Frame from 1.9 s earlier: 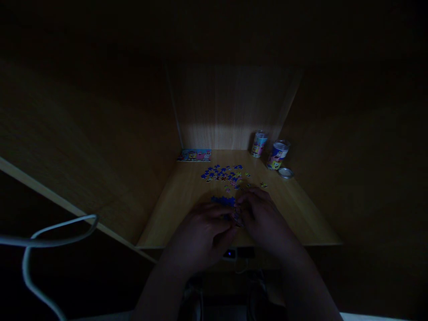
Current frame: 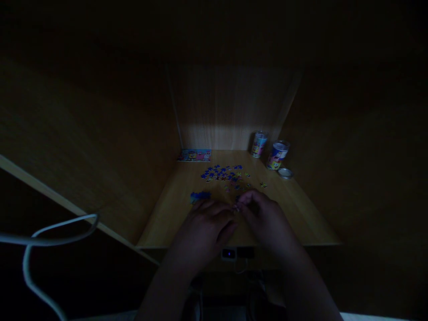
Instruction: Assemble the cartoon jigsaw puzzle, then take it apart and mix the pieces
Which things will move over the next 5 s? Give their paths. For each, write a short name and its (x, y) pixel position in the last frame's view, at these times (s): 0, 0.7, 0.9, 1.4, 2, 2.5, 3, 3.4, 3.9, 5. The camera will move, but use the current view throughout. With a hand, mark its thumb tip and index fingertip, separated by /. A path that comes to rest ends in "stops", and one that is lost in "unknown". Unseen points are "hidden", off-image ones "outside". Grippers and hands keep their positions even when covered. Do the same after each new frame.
blue strip of joined puzzle pieces: (200, 196) (200, 196) hidden hidden hidden (218, 196) (229, 203) (233, 207) (234, 212) (225, 208)
small blue jigsaw piece: (237, 207) (238, 198) (236, 194) (236, 189) hidden hidden hidden hidden hidden hidden
left hand: (235, 227)/(238, 221) (231, 217)/(226, 198) (230, 215)/(222, 194) (233, 219)/(226, 193) (223, 213)/(223, 216) (223, 211)/(224, 213) (230, 223)/(222, 229) (230, 227)/(231, 227) (230, 225)/(232, 226) (224, 213)/(225, 215)
right hand: (242, 205)/(241, 205) (247, 202)/(243, 201) (243, 205)/(237, 200) (246, 200)/(246, 200) (237, 209)/(232, 189) (239, 208)/(232, 192) (239, 208)/(234, 192) (241, 207)/(238, 199) (241, 206)/(239, 208) (242, 205)/(235, 202)

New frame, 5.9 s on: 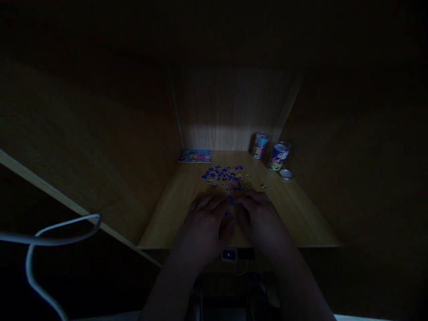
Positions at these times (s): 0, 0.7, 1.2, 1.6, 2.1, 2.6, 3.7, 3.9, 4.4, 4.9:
yellow and blue cartoon puzzle section: (215, 209) (215, 209) (215, 209) (215, 209) (215, 209) (215, 209) (215, 209) (215, 209) (222, 213) (229, 219)
left hand: (232, 220)/(234, 205) (231, 222)/(229, 200) (231, 225)/(232, 203) (230, 223)/(235, 210) (229, 220)/(232, 210) (227, 217)/(233, 203) (219, 207)/(212, 193) (216, 208)/(216, 191) (212, 214)/(222, 213) (221, 221)/(229, 228)
right hand: (242, 208)/(233, 204) (236, 209)/(233, 209) (235, 210)/(231, 211) (235, 210)/(231, 210) (236, 210)/(232, 210) (236, 210)/(232, 210) (228, 210)/(223, 196) (229, 211)/(223, 194) (230, 212)/(228, 197) (233, 208)/(232, 206)

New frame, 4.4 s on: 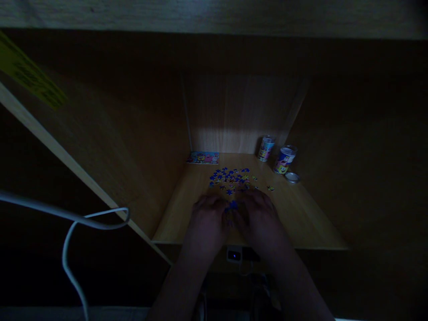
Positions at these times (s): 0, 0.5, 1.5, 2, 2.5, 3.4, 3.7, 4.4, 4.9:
yellow and blue cartoon puzzle section: (231, 212) (237, 218) (232, 214) (229, 212) (231, 222) (232, 221) (233, 212) (231, 208) (229, 209)
left hand: (221, 213)/(230, 212) (229, 220)/(237, 227) (234, 216)/(235, 200) (233, 212)/(231, 196) (223, 204)/(217, 195) (220, 216)/(230, 227) (223, 214)/(233, 211) (228, 211)/(229, 207) (228, 213)/(228, 201)
right hand: (238, 212)/(236, 198) (241, 208)/(240, 206) (243, 204)/(240, 203) (249, 206)/(245, 205) (250, 206)/(245, 202) (245, 207)/(238, 203) (246, 205)/(241, 204) (239, 209)/(238, 202) (240, 211)/(239, 206)

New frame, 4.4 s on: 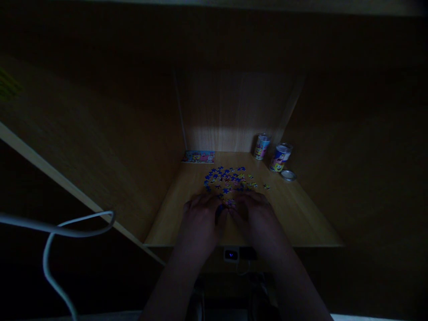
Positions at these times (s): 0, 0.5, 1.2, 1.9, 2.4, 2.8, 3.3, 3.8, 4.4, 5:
left hand: (223, 211)/(225, 206) (224, 212)/(224, 201) (226, 214)/(227, 209) (228, 215)/(234, 215) (226, 215)/(236, 210) (223, 212)/(229, 212) (225, 215)/(232, 214) (223, 210)/(221, 199) (224, 211)/(224, 205) (216, 210)/(224, 209)
right hand: (234, 209)/(234, 202) (235, 211)/(235, 206) (237, 205)/(240, 206) (242, 203)/(237, 203) (249, 206)/(242, 197) (250, 208)/(240, 207) (244, 207)/(236, 197) (234, 207)/(233, 197) (235, 207)/(233, 211) (242, 201)/(242, 201)

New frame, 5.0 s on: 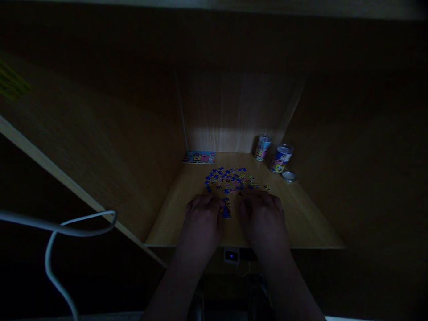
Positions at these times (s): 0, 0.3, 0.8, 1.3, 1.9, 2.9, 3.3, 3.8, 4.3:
yellow and blue cartoon puzzle section: (226, 210) (230, 210) (230, 211) (229, 210) (231, 212) (231, 214) (231, 215) (233, 215) (235, 217)
left hand: (217, 211)/(225, 210) (223, 214)/(229, 216) (228, 215)/(227, 199) (229, 217)/(228, 201) (230, 216)/(230, 203) (229, 217)/(226, 209) (229, 217)/(228, 214) stops
right hand: (243, 202)/(243, 202) (242, 205)/(239, 196) (242, 210)/(237, 200) (241, 208)/(237, 206) (243, 205)/(238, 205) (250, 203)/(246, 199) (242, 205)/(236, 197) (238, 207)/(235, 206) (244, 202)/(242, 204)

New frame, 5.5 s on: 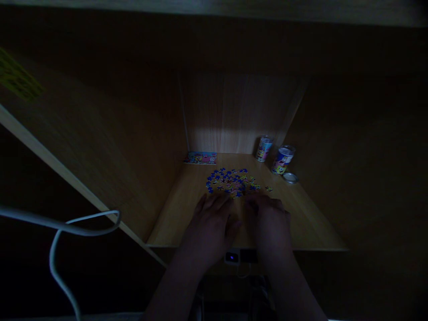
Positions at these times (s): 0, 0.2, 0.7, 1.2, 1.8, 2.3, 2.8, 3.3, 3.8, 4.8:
left hand: (237, 222)/(236, 202) (236, 221)/(238, 203) (215, 213)/(226, 216) (222, 212)/(229, 208) (226, 211)/(228, 211) (226, 211)/(229, 211) (211, 200)/(215, 200) (197, 203)/(199, 206) (208, 204)/(212, 196) (222, 218)/(222, 213)
right hand: (251, 204)/(249, 203) (252, 207)/(247, 200) (236, 209)/(236, 208) (232, 214)/(235, 208) (236, 213)/(236, 213) (235, 211)/(234, 213) (263, 200)/(259, 202) (277, 204)/(271, 205) (254, 203)/(252, 197) (229, 220)/(233, 214)

